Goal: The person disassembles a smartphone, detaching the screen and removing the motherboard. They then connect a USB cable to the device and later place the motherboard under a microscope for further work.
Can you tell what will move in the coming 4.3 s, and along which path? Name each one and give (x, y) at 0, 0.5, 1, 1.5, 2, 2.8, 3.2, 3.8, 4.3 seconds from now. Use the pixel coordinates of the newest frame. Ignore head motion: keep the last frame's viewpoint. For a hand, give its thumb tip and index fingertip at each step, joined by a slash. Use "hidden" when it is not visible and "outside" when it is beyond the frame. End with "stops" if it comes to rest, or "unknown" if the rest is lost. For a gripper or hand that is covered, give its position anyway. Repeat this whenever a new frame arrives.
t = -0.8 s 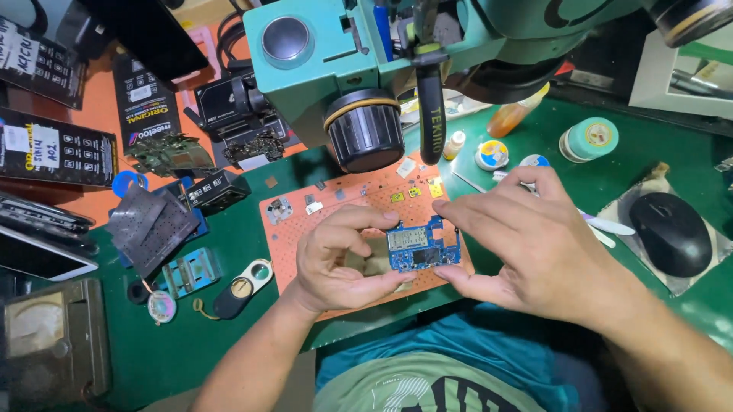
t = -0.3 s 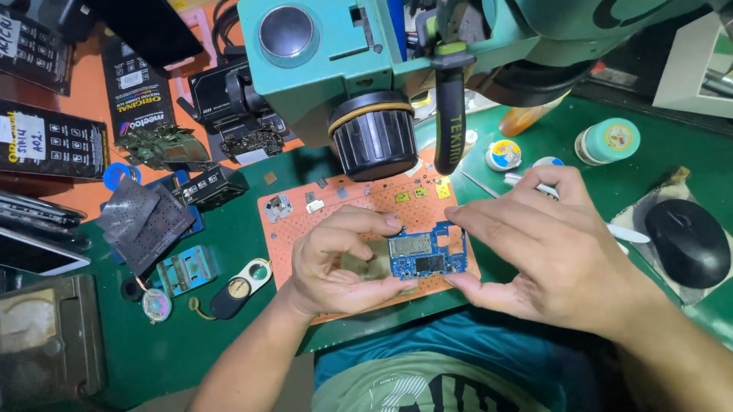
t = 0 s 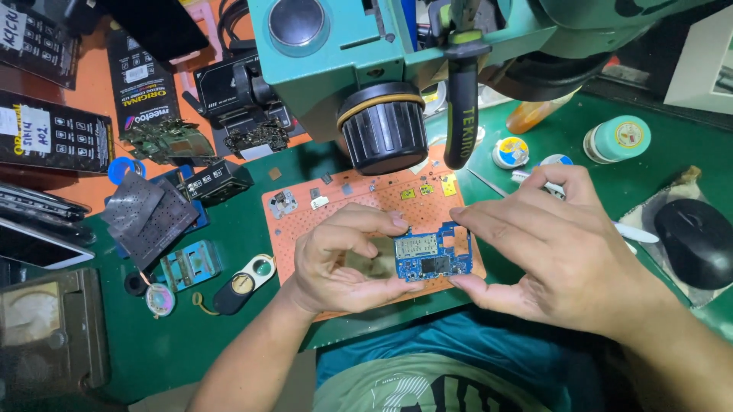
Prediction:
right hand: (445, 273)/(461, 218) (449, 273)/(466, 221) (447, 276)/(468, 225) (446, 282)/(468, 228) stops

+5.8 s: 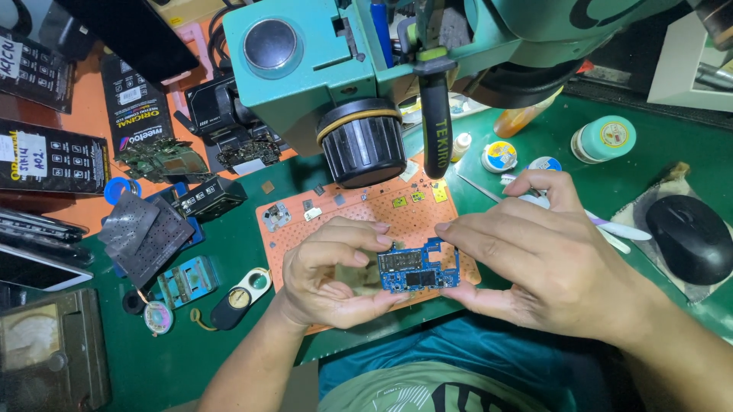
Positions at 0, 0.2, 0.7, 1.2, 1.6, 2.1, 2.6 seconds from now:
blue smartphone motherboard: (418, 267) (418, 267) (400, 265) (403, 257) (400, 250) (400, 254) (399, 243)
left hand: (403, 299)/(359, 258) (407, 303)/(362, 257) (405, 283)/(407, 217) (412, 273)/(415, 222) (410, 264)/(406, 218) (407, 263)/(404, 219) (405, 252)/(402, 212)
right hand: (436, 289)/(446, 237) (435, 287)/(446, 239) (441, 292)/(421, 247) (659, 275)/(659, 270) (521, 233)/(533, 227) (729, 103)/(732, 96) outside

